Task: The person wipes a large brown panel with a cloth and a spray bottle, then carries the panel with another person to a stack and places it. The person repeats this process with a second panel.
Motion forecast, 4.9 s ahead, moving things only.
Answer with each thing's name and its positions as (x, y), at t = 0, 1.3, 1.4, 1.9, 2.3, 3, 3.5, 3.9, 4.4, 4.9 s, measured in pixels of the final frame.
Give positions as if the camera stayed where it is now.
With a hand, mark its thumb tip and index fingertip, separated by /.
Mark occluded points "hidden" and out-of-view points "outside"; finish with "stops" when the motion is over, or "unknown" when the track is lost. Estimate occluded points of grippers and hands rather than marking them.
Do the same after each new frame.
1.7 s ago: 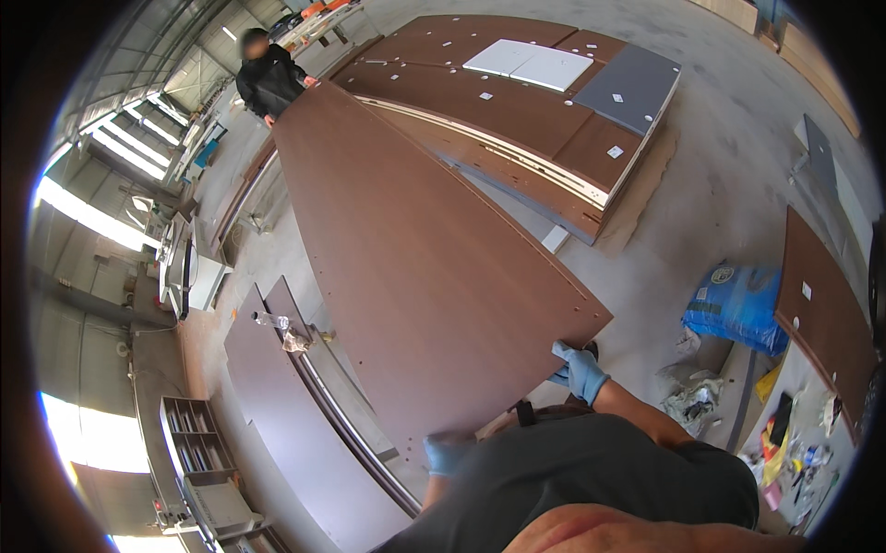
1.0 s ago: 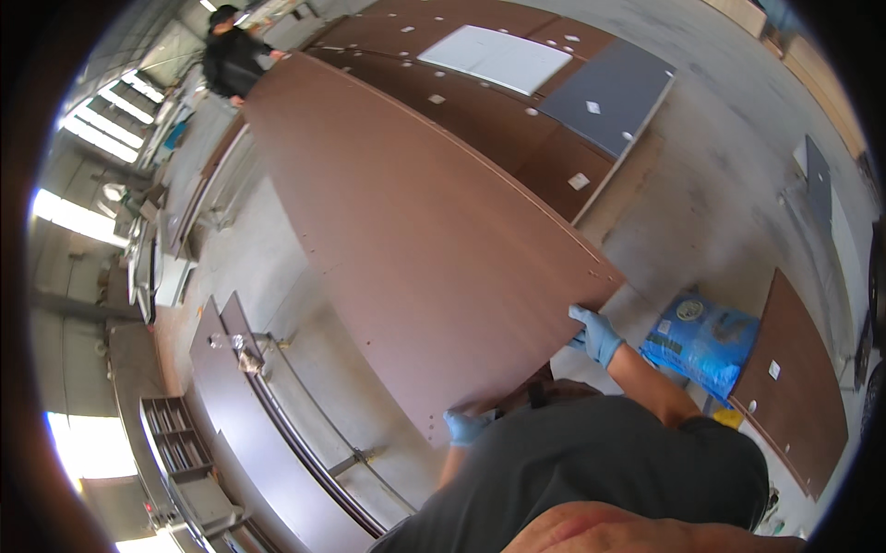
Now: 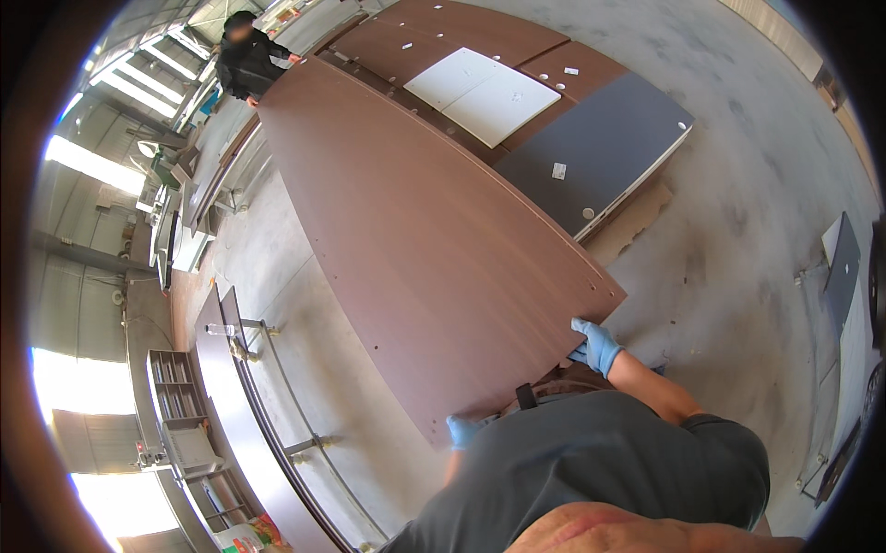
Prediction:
large brown panel: (408, 235) (512, 127) (526, 119) (569, 86) (567, 83) (586, 89) (585, 89) (570, 79) (567, 88) (576, 87)
left hand: (455, 408)/(466, 398) (600, 267)/(595, 260) (609, 251)/(601, 245) (626, 201)/(628, 193) (635, 190)/(633, 186) (638, 182)/(635, 190) (639, 193)/(637, 202) (635, 189)/(640, 196) (633, 190)/(645, 195) (634, 210)/(640, 224)
right hand: (573, 320)/(568, 322) (670, 193)/(662, 199) (673, 183)/(665, 190) (690, 143)/(684, 151) (690, 130)/(686, 139) (686, 140)/(683, 149) (688, 138)/(685, 148) (687, 141)/(684, 150) (696, 163)/(696, 174) (715, 187)/(720, 193)

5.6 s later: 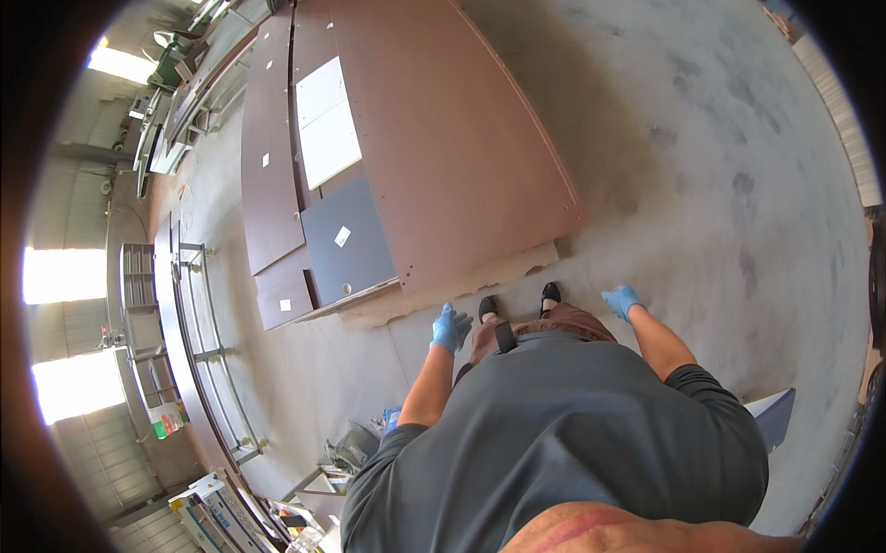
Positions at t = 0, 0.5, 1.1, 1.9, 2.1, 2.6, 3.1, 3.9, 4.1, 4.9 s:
left hand: (445, 303)/(455, 311) (450, 322)/(458, 330) (465, 304)/(469, 305) (462, 307)/(466, 310) (459, 309)/(465, 316) (462, 306)/(467, 310) (466, 300)/(469, 303) (483, 276)/(488, 283) (490, 268)/(494, 276) (496, 267)/(499, 272)
right hand: (601, 293)/(606, 296) (593, 278)/(597, 279) (603, 285)/(609, 292) (592, 280)/(597, 283) (594, 283)/(597, 288) (592, 281)/(598, 285) (600, 274)/(602, 279) (606, 282)/(611, 283) (610, 290)/(614, 292) (614, 317)/(614, 320)

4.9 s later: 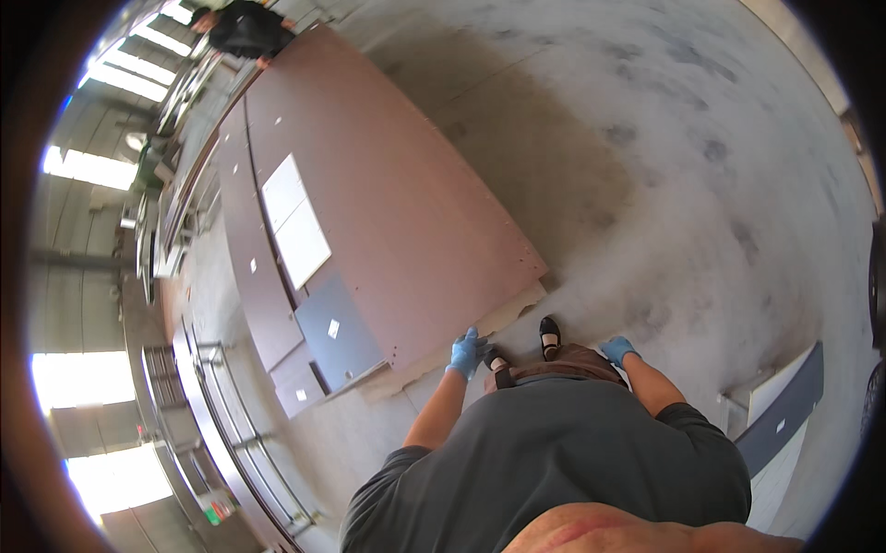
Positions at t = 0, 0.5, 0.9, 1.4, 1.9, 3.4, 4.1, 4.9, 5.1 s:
left hand: (471, 330)/(477, 333) (457, 374)/(463, 377) (473, 379)/(480, 382) (451, 393)/(460, 397) (424, 402)/(430, 400) (628, 190)/(621, 190) (723, 130)/(715, 137) (738, 106)/(729, 103) (759, 90)/(752, 93)
right hand: (599, 346)/(603, 347) (574, 300)/(581, 305) (576, 309)/(586, 315) (544, 321)/(552, 325) (503, 337)/(513, 337) (735, 246)/(732, 258) (839, 138)/(841, 141) (807, 221)/(804, 232) (818, 198)/(816, 206)

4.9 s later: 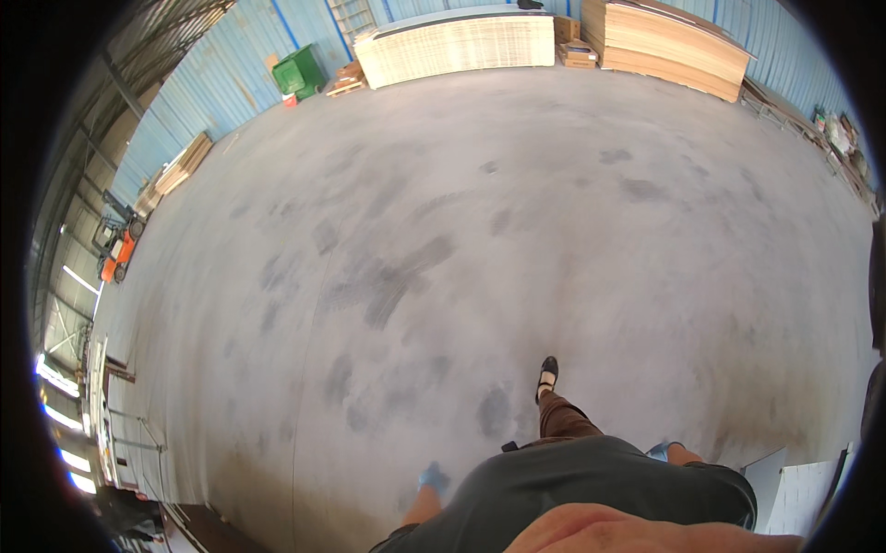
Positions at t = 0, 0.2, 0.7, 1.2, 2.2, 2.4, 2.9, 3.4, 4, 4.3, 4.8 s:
left hand: (453, 471)/(444, 466) (460, 380)/(458, 387) (486, 281)/(476, 285) (528, 112)/(527, 120) (536, 50)/(535, 55) (539, 54)/(539, 58) (531, 50)/(528, 55) (543, 12)/(533, 12) (536, 1)/(525, 4) (534, 1)/(526, 6) outside
right hand: (643, 451)/(647, 458) (644, 375)/(648, 388) (595, 186)/(600, 193) (634, 202)/(641, 213) (607, 101)/(611, 105) (604, 82)/(609, 87) (588, 49)/(588, 51) (597, 58)/(599, 60) (588, 39)/(589, 41) (586, 34)/(588, 37) (579, 25)/(581, 29)

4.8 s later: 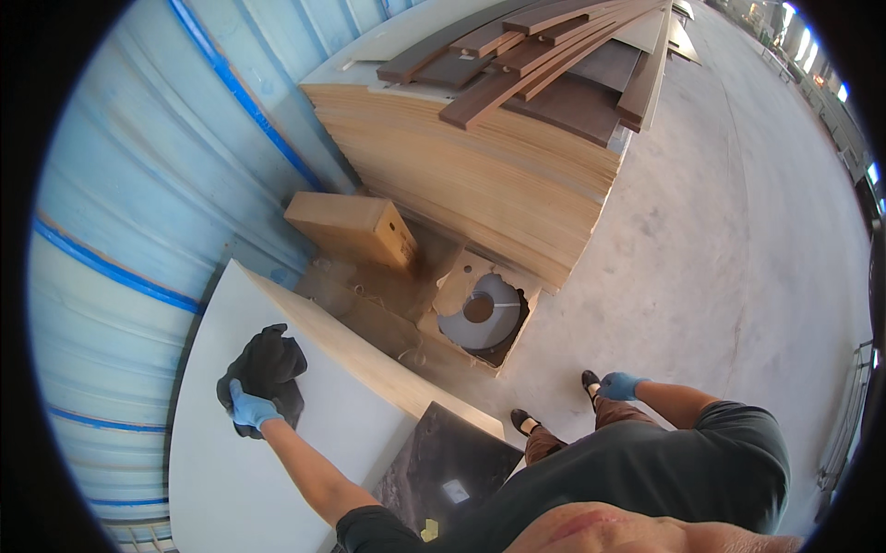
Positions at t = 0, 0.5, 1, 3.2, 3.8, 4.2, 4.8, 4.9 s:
crumpled black garment: (264, 376) (256, 146) outside hidden hidden hidden hidden hidden
right hand: (598, 392)/(602, 391) (608, 293)/(601, 286) (643, 248)/(633, 243) (544, 381)/(536, 377) (652, 495)/(646, 490) (681, 548)/(675, 545) outside outside

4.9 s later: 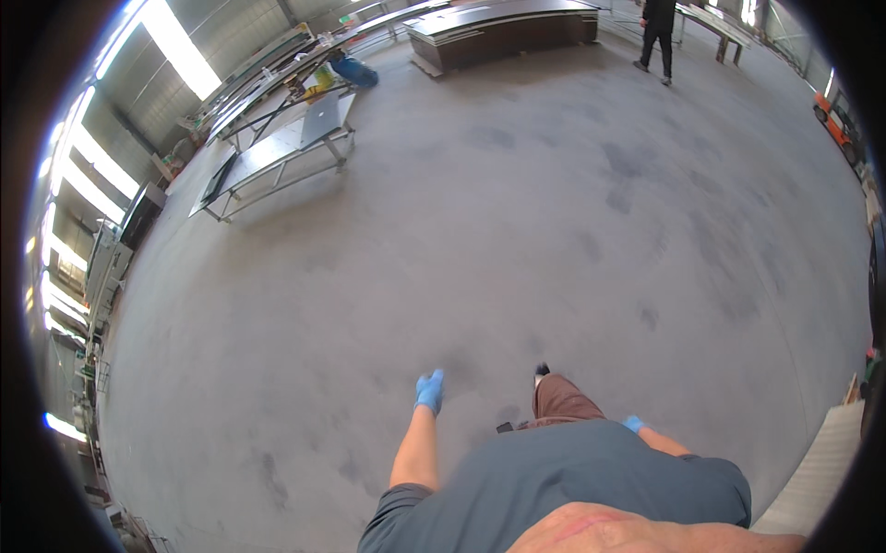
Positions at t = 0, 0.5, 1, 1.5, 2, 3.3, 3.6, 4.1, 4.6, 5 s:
large brown panel: (498, 15) (498, 15) (498, 15) (498, 15) (498, 15) (498, 15) (498, 15) (461, 19) (461, 11) (457, 7)
left hand: (441, 373)/(441, 378) (395, 304)/(398, 309) (379, 186)/(379, 193) (388, 115)/(387, 119) (377, 94)/(378, 98) (407, 36)/(406, 37) (412, 34)/(411, 40) (416, 35)/(419, 37) (419, 29)/(421, 32) (419, 25)/(421, 28)
right hand: (617, 426)/(621, 432) (521, 208)/(530, 212) (486, 158)/(493, 165) (467, 99)/(474, 103) (447, 73)/(450, 76) (431, 42)/(430, 44) (429, 39)/(427, 44) (431, 39)/(432, 44) (433, 36)/(435, 41) (434, 31)/(436, 36)

